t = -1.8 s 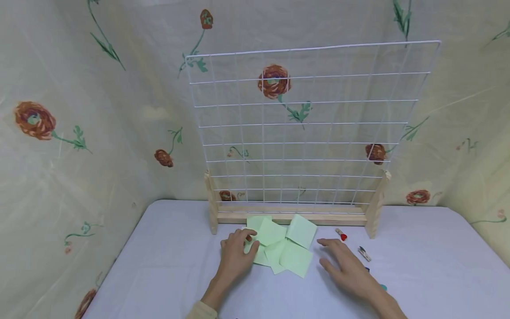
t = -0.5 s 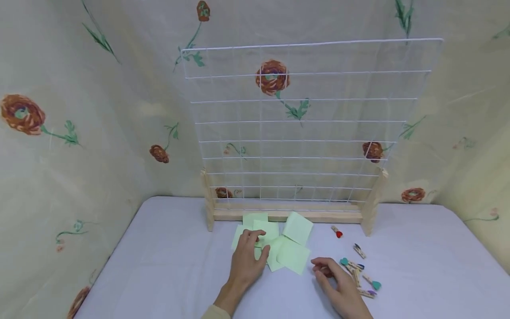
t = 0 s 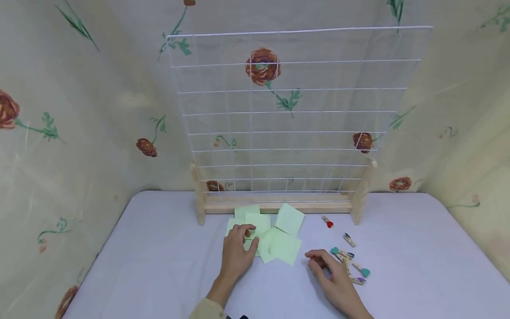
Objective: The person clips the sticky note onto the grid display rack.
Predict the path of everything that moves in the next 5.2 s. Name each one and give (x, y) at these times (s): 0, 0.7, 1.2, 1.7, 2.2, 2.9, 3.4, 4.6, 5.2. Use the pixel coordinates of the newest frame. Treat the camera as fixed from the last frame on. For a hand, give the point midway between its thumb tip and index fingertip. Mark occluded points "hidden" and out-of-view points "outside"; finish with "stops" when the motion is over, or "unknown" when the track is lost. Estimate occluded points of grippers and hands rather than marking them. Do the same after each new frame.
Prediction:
light green sticky note: (268, 245) (267, 245) (265, 243) (260, 237) (256, 230) (248, 230) stops
light green sticky note: (285, 247) (285, 247) (285, 247) (280, 239) (276, 236) (271, 241) stops
left hand: (266, 229) (267, 232) (265, 232) (260, 225) (253, 221) (247, 219) (242, 218) (244, 213) (244, 213)
right hand: (314, 251) (315, 251) (315, 251) (315, 251) (315, 251) (315, 251) (315, 249) (355, 223) (355, 259)

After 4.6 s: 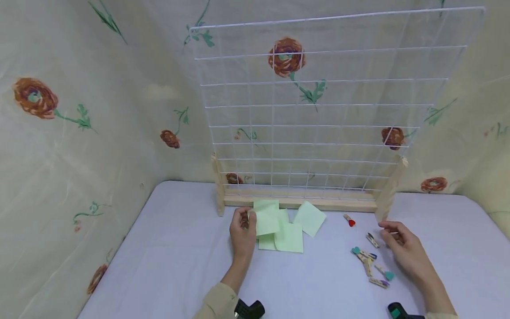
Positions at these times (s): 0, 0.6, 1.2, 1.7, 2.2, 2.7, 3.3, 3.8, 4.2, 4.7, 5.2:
light green sticky note: (266, 221) (265, 221) (266, 223) (268, 223) (267, 223) (267, 217) (262, 207) (258, 191) (257, 185) (258, 174) (256, 164)
teal heart clothespin: (386, 274) (385, 274) (372, 253) (368, 241) (368, 244) (370, 241) (366, 233) (366, 219) (356, 204) (342, 194) (338, 175)
purple heart clothespin: (379, 283) (378, 283) hidden hidden hidden (363, 248) stops
dark green heart clothespin: (372, 240) (372, 240) (365, 236) (361, 230) stops
teal heart clothespin: (357, 252) (357, 252) (346, 243) stops
yellow heart clothespin: (367, 267) (367, 267) (358, 241) (355, 236) stops
left hand: (263, 207) (262, 208) (263, 209) (264, 209) (265, 208) (263, 203) (260, 191) (258, 183) (257, 177) (256, 166) (255, 156)
right hand: (380, 224) (378, 262) (365, 244) (367, 234) (368, 236) (373, 234) (371, 228) (368, 213) (360, 199) (348, 189) (344, 171)

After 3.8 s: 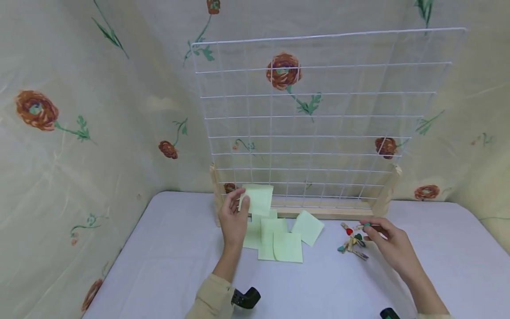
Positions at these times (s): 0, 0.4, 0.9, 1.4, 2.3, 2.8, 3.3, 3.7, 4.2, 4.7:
light green sticky note: (257, 199) (256, 194) (257, 182) (255, 172) (251, 150) (251, 139) (244, 123) (242, 120) (245, 111) (245, 104)
teal heart clothespin: (363, 226) (353, 212) (339, 201) (334, 183) (324, 161) (324, 151) (324, 138) (319, 133) (313, 125) (307, 118)
left hand: (256, 191) (256, 186) (255, 174) (254, 165) (250, 147) (250, 138) (244, 125) (242, 122) (246, 115) (247, 108)
right hand: (365, 220) (357, 207) (345, 197) (341, 179) (330, 160) (332, 152) (334, 139) (329, 135) (323, 128) (317, 121)

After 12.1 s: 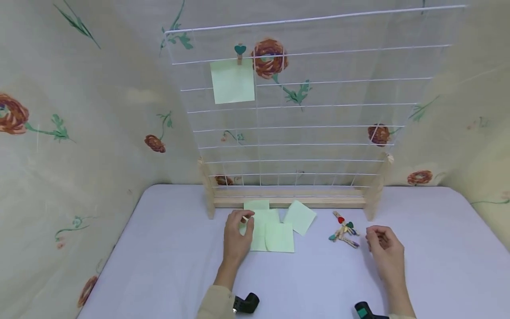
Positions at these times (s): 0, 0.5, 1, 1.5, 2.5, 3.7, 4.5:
light green sticky note: (280, 237) (280, 237) (280, 237) (280, 237) (280, 237) (268, 221) (266, 212)
purple heart clothespin: (351, 243) (351, 243) (349, 238) (348, 236) (353, 228) (358, 228) (361, 228)
left hand: (264, 212) (271, 215) (273, 216) (275, 219) (277, 222) (264, 212) (268, 215)
right hand: (370, 224) (359, 226) (352, 228) (350, 230) (356, 223) (356, 223) (361, 223)

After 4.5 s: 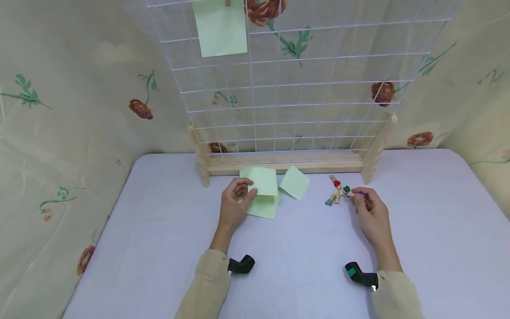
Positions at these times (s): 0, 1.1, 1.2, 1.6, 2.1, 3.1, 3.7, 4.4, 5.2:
light green sticky note: (263, 182) (246, 194) (246, 194) (248, 194) (246, 192) (259, 165) (268, 132) (278, 110) (285, 84)
purple heart clothespin: (359, 195) (358, 196) (359, 198) (358, 198) (361, 199) (354, 183) (348, 164) (350, 149) (351, 123)
left hand: (265, 185) (254, 179) (254, 180) (254, 178) (251, 173) (261, 153) (267, 131) (276, 110) (283, 88)
right hand: (359, 190) (357, 192) (357, 192) (356, 192) (358, 190) (353, 178) (351, 160) (353, 145) (351, 122)

